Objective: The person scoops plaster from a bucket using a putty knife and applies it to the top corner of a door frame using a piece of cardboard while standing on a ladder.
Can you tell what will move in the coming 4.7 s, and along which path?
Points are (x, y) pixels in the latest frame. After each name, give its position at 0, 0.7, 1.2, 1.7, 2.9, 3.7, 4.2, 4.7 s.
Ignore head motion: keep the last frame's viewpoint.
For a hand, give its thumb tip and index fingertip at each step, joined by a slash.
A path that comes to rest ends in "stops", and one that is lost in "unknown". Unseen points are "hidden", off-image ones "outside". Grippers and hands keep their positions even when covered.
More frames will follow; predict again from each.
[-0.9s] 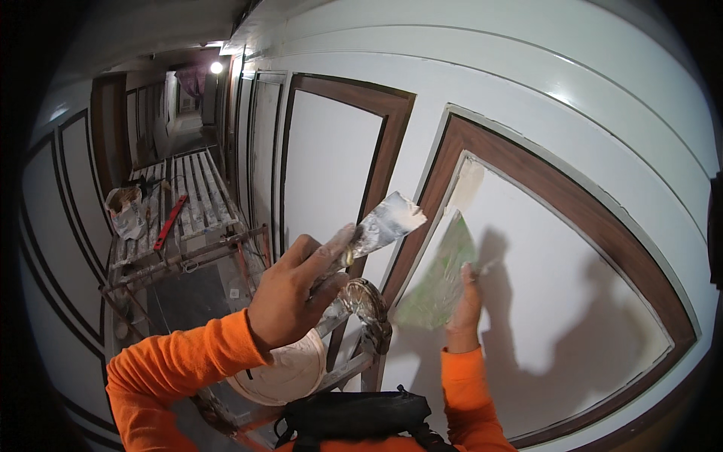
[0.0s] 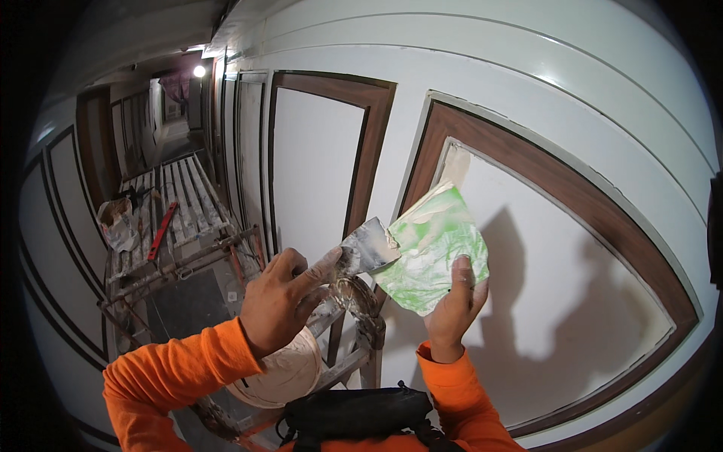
metal putty knife: (357, 253) (337, 226) (339, 229) (344, 228) (309, 234) (312, 236) (322, 239) (332, 247)
green and white cardboard piece: (434, 251) (423, 275) (376, 279) (377, 278) (591, 344) (657, 328) (641, 328) (638, 338)
left hand: (319, 295)/(334, 254) (312, 270)/(306, 219) (321, 280)/(313, 248) (327, 285)/(313, 252) (290, 259)/(285, 243) (290, 275)/(286, 257) (300, 280)/(290, 262) (308, 290)/(295, 269)
right hand: (463, 261)/(459, 241) (457, 263)/(447, 247) (415, 273)/(404, 250) (419, 275)/(407, 249) (604, 353)/(609, 349) (640, 335)/(660, 327) (628, 322)/(651, 321) (615, 344)/(641, 341)

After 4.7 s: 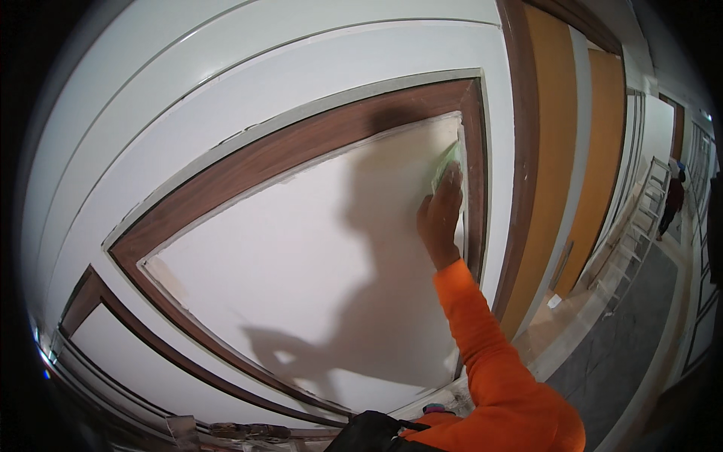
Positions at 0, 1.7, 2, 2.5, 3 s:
metal putty knife: (184, 435) (193, 437) (191, 440) outside outside
green and white cardboard piece: (446, 167) (449, 151) (401, 163) (291, 333) (274, 355)
right hand: (433, 196)/(450, 166) (439, 181)/(454, 150) (384, 186)/(396, 151) (305, 318)/(293, 309) (269, 325)/(254, 319)

